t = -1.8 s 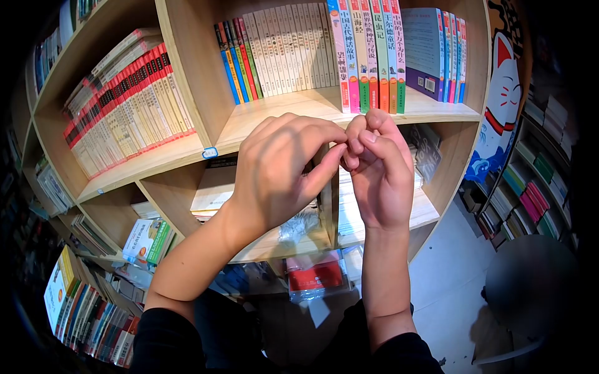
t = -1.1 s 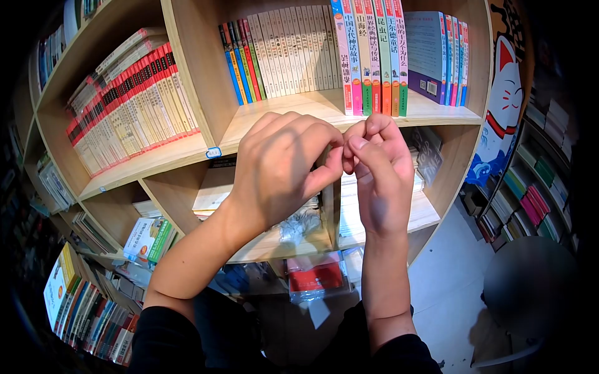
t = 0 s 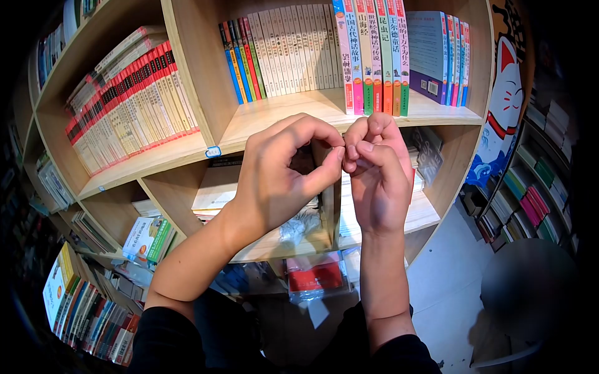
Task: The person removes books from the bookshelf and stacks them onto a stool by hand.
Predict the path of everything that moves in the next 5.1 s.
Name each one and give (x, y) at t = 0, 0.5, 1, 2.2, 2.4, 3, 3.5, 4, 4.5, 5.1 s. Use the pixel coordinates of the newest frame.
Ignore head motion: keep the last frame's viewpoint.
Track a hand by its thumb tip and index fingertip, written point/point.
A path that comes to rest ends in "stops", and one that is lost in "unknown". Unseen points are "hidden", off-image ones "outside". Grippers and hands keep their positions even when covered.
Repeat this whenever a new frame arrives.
bunch of pastel-spined books with a blue and white cover: (373, 58) (373, 58) (373, 58) (373, 58) (373, 58) (373, 58) (371, 32) (347, 40) (83, 209) (93, 290)
left hand: (334, 154)/(331, 142) (338, 154)/(334, 141) (338, 151)/(333, 139) (329, 159)/(321, 151) (325, 159)/(317, 153) (295, 127)/(290, 144) (268, 163)/(266, 174) (296, 150)/(277, 107) (95, 268)/(123, 183) (108, 327)/(121, 274)

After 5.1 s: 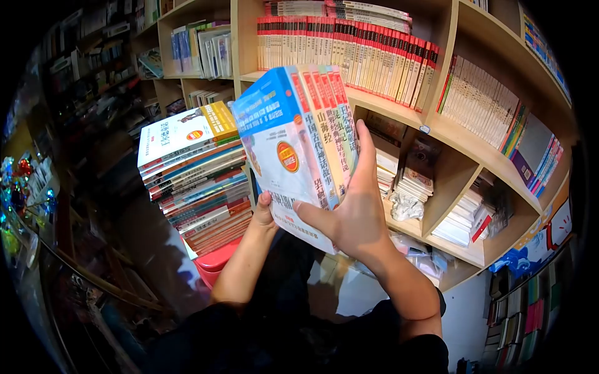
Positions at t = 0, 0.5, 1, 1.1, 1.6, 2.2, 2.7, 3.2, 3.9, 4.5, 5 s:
bunch of pastel-spined books with a blue and white cover: (301, 154) (302, 140) (183, 64) (175, 82) (173, 104) (172, 117) (172, 119) (179, 118) stops
left hand: (268, 194)/(292, 160) (264, 185)/(290, 147) (102, 76)/(155, 64) (109, 84)/(146, 73) (137, 96)/(154, 87) (99, 109)/(104, 101) (144, 111)/(139, 98) (143, 112)/(142, 98) (270, 167)/(268, 169) (366, 208)/(378, 188) (375, 208)/(385, 186)
right hand: (303, 201)/(363, 126) (305, 197)/(354, 98) (204, 72)/(146, 66) (189, 92)/(144, 89) (188, 114)/(150, 99) (186, 117)/(151, 104) (199, 115)/(149, 104) (297, 104)/(291, 99) (368, 156)/(351, 150) (385, 183)/(377, 172) (396, 183)/(388, 172)

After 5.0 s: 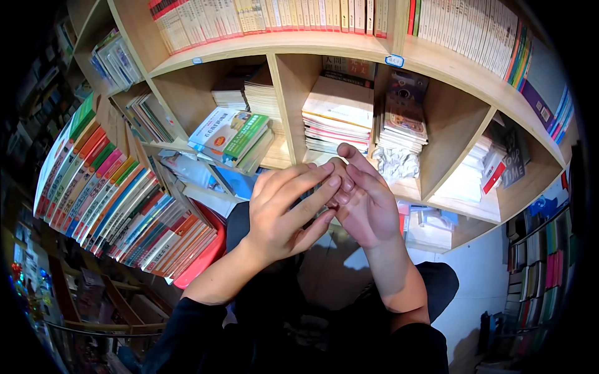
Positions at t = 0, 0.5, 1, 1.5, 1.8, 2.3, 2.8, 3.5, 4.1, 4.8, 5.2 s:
bunch of books with a blue and purple back cover: (548, 98) (548, 98) (548, 98) (556, 95) (555, 93) (555, 93) hidden hidden (28, 123) (50, 121) (52, 119)
left hand: (329, 211)/(334, 179) (327, 211)/(334, 180) (299, 122)/(293, 114) (303, 107)/(268, 92) (304, 109)/(270, 92) (302, 105)/(267, 94) (305, 111)/(272, 91) (138, 284)/(108, 241) (44, 185)/(16, 200) (42, 180)/(23, 181) (30, 178)/(25, 178)

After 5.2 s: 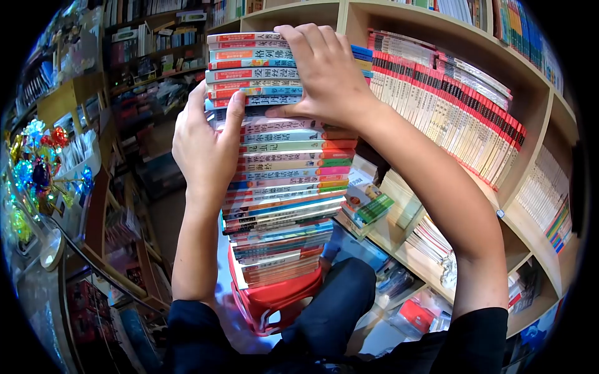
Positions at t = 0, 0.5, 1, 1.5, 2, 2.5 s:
bunch of books with a blue and purple back cover: (281, 71) (276, 85) (290, 83) stops
left hand: (244, 96)/(214, 83) (239, 104)/(215, 93) (239, 101)/(200, 77) (305, 47)/(279, 16) (347, 69)/(310, 47) (283, 65)/(267, 46)
right hand: (276, 105)/(281, 30) (273, 90)/(283, 38) (397, 102)/(403, 73) (447, 207)/(450, 186) (426, 275)/(430, 260) (476, 276)/(480, 271)

